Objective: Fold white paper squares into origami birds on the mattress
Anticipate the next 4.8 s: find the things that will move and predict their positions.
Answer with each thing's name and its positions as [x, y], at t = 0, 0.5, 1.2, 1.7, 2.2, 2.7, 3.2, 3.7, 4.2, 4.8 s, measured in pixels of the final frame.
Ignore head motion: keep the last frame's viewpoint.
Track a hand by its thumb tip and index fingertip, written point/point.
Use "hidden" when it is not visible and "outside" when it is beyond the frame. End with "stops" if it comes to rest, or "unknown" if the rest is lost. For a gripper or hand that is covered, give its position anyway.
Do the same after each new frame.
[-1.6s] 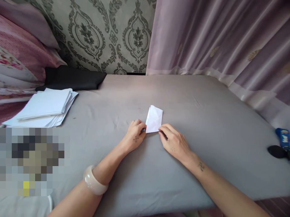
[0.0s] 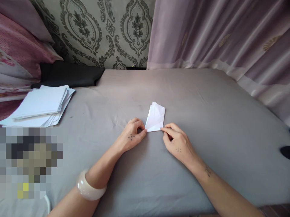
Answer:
folded white origami paper: [155, 118] [156, 118] [155, 118] [156, 118] [155, 119] [155, 118] [148, 118] [152, 113] stops
left hand: [146, 130]/[145, 133] [147, 131]/[145, 133] [142, 129]/[143, 132] [146, 140]/[149, 138] [143, 141]/[146, 139] [145, 123]/[145, 125] [148, 132]/[156, 128] [158, 134]/[157, 119] [142, 126]/[152, 123] [156, 127]/[160, 125]
right hand: [166, 133]/[159, 130] [171, 133]/[163, 126] [158, 142]/[153, 130] [155, 143]/[151, 130] [162, 140]/[159, 130] [164, 138]/[161, 129] [167, 127]/[167, 113] [166, 134]/[156, 131] [169, 129]/[161, 123] [167, 127]/[163, 120]

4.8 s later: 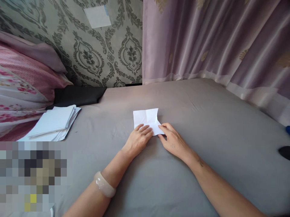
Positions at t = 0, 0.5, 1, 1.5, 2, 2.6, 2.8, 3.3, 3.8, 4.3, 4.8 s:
left hand: [150, 135]/[154, 134] [153, 137]/[151, 141] [156, 132]/[153, 137] [156, 131]/[154, 136] [155, 132]/[154, 135] [157, 135]/[155, 140] [156, 134]/[155, 138] [154, 134]/[155, 137] stops
right hand: [161, 135]/[156, 128] [164, 137]/[162, 138] [165, 134]/[163, 137] [164, 135]/[163, 137] [168, 136]/[162, 134] [168, 139]/[163, 140] [166, 137]/[163, 139] [166, 136]/[164, 139] [164, 136]/[164, 138] [170, 133]/[167, 132] [167, 140]/[159, 142]

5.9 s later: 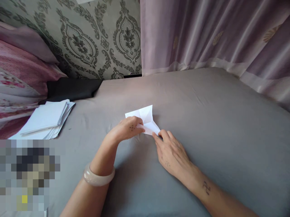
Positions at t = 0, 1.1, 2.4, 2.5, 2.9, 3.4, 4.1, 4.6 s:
folded white origami paper: [143, 121] [143, 121] [138, 128] [138, 127] [137, 125] stops
left hand: [144, 129]/[142, 130] [141, 126]/[142, 124] [126, 144]/[129, 145] [123, 145]/[127, 146] [123, 145]/[125, 143] [124, 144]/[125, 143] [122, 146]/[126, 148] [122, 142]/[125, 143]
right hand: [160, 142]/[152, 135] [152, 142]/[149, 133] [147, 141]/[138, 138] [143, 141]/[137, 141] [135, 142]/[139, 143] [137, 138]/[137, 141] [135, 137]/[139, 141] [133, 134]/[138, 137]

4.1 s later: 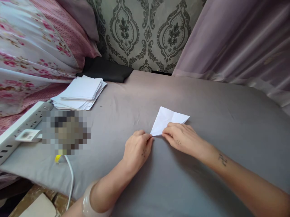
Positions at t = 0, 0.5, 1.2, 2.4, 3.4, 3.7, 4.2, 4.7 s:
left hand: [151, 138]/[152, 141] [150, 134]/[151, 137] [150, 134]/[154, 136] [156, 141]/[164, 133] [154, 141]/[163, 134] [155, 141]/[164, 133] stops
right hand: [165, 134]/[167, 139] [164, 130]/[168, 135] [164, 130]/[165, 133] [175, 131]/[170, 132] [168, 131]/[167, 132] [167, 130]/[159, 123] [175, 135]/[173, 131] [169, 127]/[164, 129]

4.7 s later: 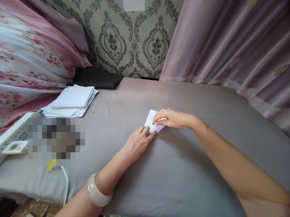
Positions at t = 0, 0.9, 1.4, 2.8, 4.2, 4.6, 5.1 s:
left hand: [146, 139]/[156, 132] [150, 132]/[150, 134] [148, 130]/[148, 135] [142, 130]/[143, 133] [155, 131]/[153, 132] [155, 128]/[150, 133] [152, 126]/[149, 129]
right hand: [157, 124]/[153, 126] [148, 132]/[144, 127] [149, 129]/[143, 122] [158, 142]/[154, 134] stops

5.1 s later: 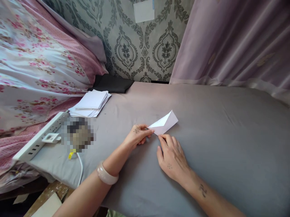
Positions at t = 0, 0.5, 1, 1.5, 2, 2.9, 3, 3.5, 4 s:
folded white origami paper: [164, 124] [163, 124] [162, 123] [161, 122] [161, 124] [170, 132] [170, 131] [163, 134] [163, 134]
left hand: [155, 130]/[152, 133] [151, 128]/[148, 132] [149, 129]/[147, 132] [141, 123]/[142, 127] [145, 123]/[148, 124] [154, 146]/[167, 137] [150, 142]/[164, 135] [166, 144]/[170, 140] [169, 149]/[169, 150]
right hand: [160, 146]/[158, 137] [158, 147]/[156, 137] [154, 144]/[153, 133] [146, 137]/[147, 128] [159, 147]/[157, 141] [181, 141]/[184, 126] [182, 140]/[184, 125] [190, 135]/[187, 126] [185, 153]/[177, 150]

